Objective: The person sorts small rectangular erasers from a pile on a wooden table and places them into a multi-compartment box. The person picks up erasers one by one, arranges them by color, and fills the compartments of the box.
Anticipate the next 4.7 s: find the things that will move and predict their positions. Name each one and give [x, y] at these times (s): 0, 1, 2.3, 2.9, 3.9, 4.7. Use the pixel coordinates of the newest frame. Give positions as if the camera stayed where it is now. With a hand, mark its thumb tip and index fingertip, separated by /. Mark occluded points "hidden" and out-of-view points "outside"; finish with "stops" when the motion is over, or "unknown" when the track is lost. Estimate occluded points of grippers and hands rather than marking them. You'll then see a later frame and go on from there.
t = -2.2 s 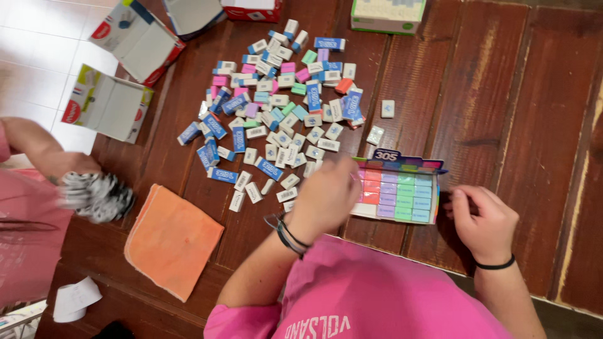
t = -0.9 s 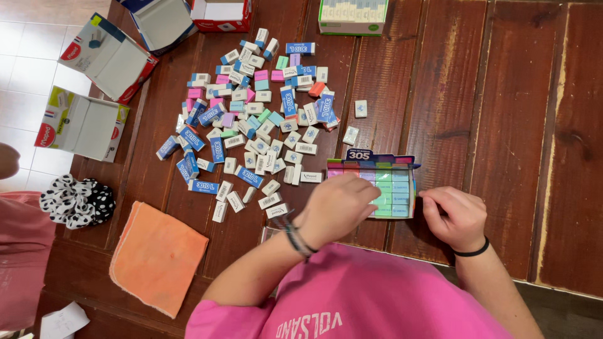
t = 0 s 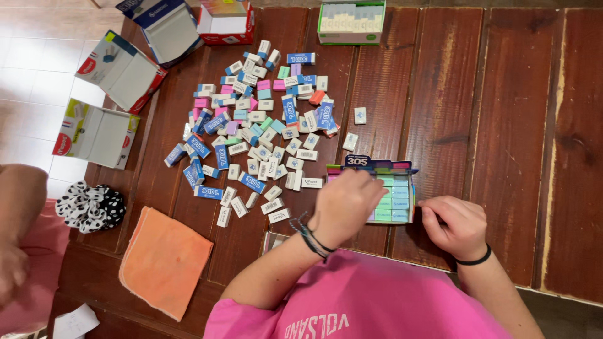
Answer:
orange eraser: [317, 97] [344, 173] [351, 180] stops
left hand: [381, 183]/[377, 187] [345, 177]/[347, 172] [329, 136]/[325, 131] [327, 131]/[328, 123] [361, 195]/[343, 199] [334, 162]/[326, 165]

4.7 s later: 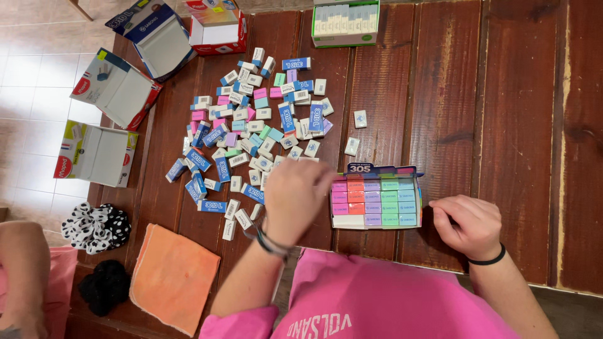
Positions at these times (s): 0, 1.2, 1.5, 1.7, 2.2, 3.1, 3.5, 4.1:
orange eraser: hidden hidden hidden hidden hidden [282, 136] [291, 139] [297, 134]
purple eraser: [326, 126] [365, 215] [369, 203] [371, 195] [371, 196] stops
left hand: [338, 170]/[330, 174] [366, 222]/[362, 212] [355, 213]/[354, 207] [337, 201]/[333, 191] [343, 203]/[334, 190] [313, 178]/[307, 174] [297, 138]/[285, 134] [299, 139]/[290, 138]
right hand: [438, 205]/[433, 207] [377, 229]/[368, 222] [376, 208]/[372, 202] [380, 199]/[376, 196] [378, 190]/[377, 190] [397, 197]/[403, 190] [434, 212]/[430, 207] [436, 215]/[431, 214]

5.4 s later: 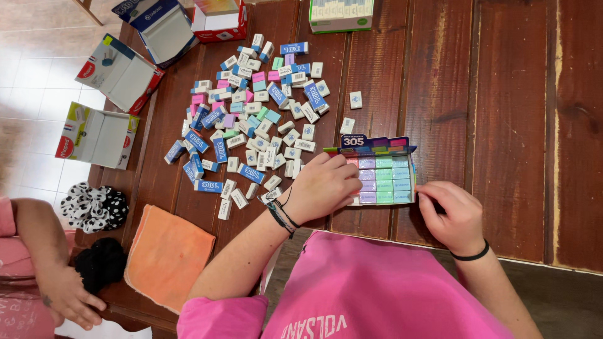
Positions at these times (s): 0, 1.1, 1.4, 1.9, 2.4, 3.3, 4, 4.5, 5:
pink eraser: [258, 76] [258, 76] [258, 76] [258, 76] [258, 76] [259, 78] [257, 115] [332, 191] [333, 192]
left hand: [351, 198]/[353, 187] [347, 192]/[344, 197] [349, 188]/[340, 195] [336, 179]/[336, 182] [325, 199]/[329, 197] [293, 187]/[292, 183] [305, 195]/[308, 189] [323, 198]/[325, 185] [322, 195]/[323, 185]
right hand: [420, 192]/[416, 190] [418, 193]/[415, 190] [419, 190]/[414, 189] [418, 186]/[415, 185] [407, 186]/[403, 183] [265, 80]/[263, 78] [260, 118]/[249, 110] [337, 197]/[336, 195] [342, 195]/[335, 196]

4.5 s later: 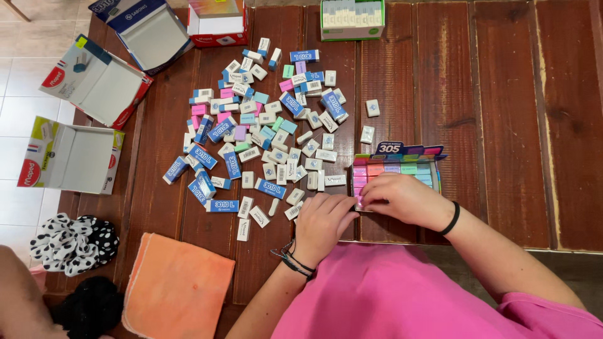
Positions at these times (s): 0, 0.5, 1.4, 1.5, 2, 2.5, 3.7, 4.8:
pink eraser: [286, 85] [286, 85] [286, 85] [286, 85] [286, 85] [286, 85] [365, 180] [363, 173]
left hand: [358, 211]/[358, 198] [356, 208]/[355, 198] [353, 205]/[354, 198] [353, 203]/[355, 201] [359, 208]/[352, 208] [360, 201]/[350, 209] [367, 207]/[360, 212] [364, 202]/[357, 211]
right hand: [365, 208]/[363, 206] [369, 206]/[361, 207] [368, 201]/[369, 204] [369, 202]/[365, 204] [382, 201]/[369, 207] [362, 166]/[346, 155] [370, 189]/[362, 174] [364, 175]/[365, 170]

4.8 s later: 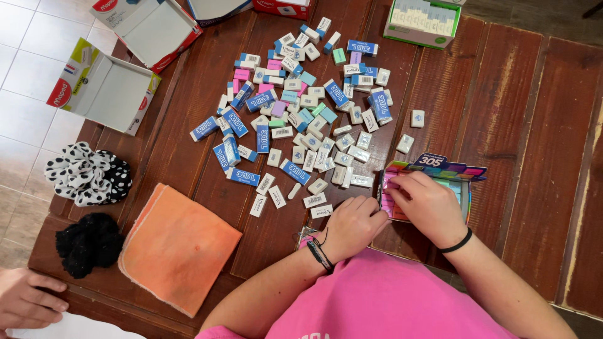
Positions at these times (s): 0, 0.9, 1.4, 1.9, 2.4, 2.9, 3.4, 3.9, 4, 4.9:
pink eraser: [302, 89] [302, 89] [299, 81] [299, 82] [369, 144] [397, 203] [391, 191] [391, 184] stops
right hand: [391, 186]/[393, 181] [378, 129]/[378, 126] [296, 93]/[290, 78] [300, 94]/[291, 78] [372, 162]/[358, 133] [399, 211]/[399, 200] [389, 192]/[393, 189] [317, 115]/[317, 111] [294, 99]/[295, 98] [304, 121]/[301, 121]

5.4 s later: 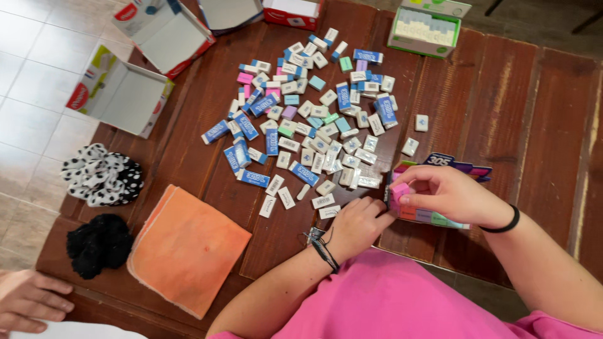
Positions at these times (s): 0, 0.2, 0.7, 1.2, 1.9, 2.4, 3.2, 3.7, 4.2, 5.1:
pink eraser: [400, 191] [405, 207] [396, 200] stops
pink eraser: [273, 93] [273, 93] [273, 93] [273, 93] [274, 93] [416, 197] [401, 213] stops
pink eraser: [247, 90] [247, 90] [247, 90] [247, 90] [247, 90] [247, 90] [247, 90] [247, 90] [244, 91] [422, 191]
left hand: [390, 215]/[392, 217] [387, 217]/[394, 214] [389, 211]/[391, 214] [387, 216]/[393, 218] [387, 217]/[394, 216] [395, 221]/[398, 217] [397, 217]/[393, 214] [397, 221]/[393, 208] [393, 213]/[397, 204] [399, 222]/[402, 217]
right hand: [402, 199]/[391, 188] [410, 215]/[408, 200] [401, 204]/[397, 202] [335, 134]/[334, 132] [274, 99]/[263, 96] [420, 208]/[428, 198] [414, 218]/[408, 216] [395, 204]/[396, 192] [246, 83]/[246, 89] [431, 195]/[440, 193]

